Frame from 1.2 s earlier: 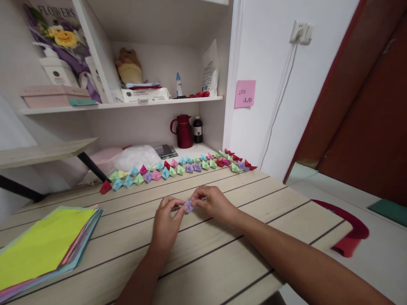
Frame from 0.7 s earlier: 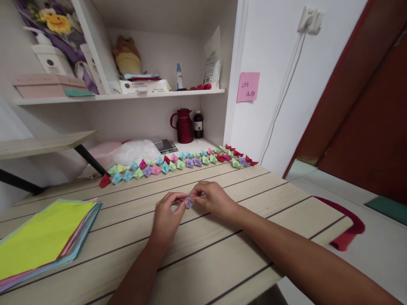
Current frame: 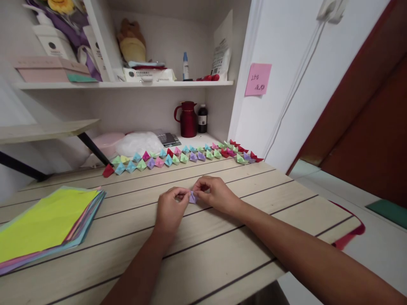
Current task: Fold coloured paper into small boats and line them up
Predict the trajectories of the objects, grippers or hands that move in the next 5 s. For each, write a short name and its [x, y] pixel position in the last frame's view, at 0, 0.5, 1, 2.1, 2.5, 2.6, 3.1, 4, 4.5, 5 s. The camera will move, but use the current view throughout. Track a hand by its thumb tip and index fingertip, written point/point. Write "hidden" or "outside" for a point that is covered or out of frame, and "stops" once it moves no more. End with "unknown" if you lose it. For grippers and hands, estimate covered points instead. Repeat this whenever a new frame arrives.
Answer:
small purple folded paper boat: [192, 197] [192, 198] [195, 197] [194, 196] [193, 199] [193, 198] [185, 188] [194, 197] [192, 196] [191, 198]
left hand: [189, 193]/[191, 194] [190, 194]/[191, 198] [189, 194]/[192, 199] [190, 195]/[192, 196] [187, 194]/[189, 194] [186, 194]/[188, 193] [184, 188]/[183, 181] [178, 186]/[179, 179] [195, 198]/[194, 197] [191, 194]/[189, 194]
right hand: [196, 194]/[194, 195] [196, 194]/[194, 194] [200, 194]/[198, 197] [198, 195]/[195, 197] [200, 193]/[197, 196] [201, 193]/[199, 196] [207, 190]/[202, 193] [209, 193]/[195, 176] [199, 201]/[191, 188] [198, 192]/[199, 193]

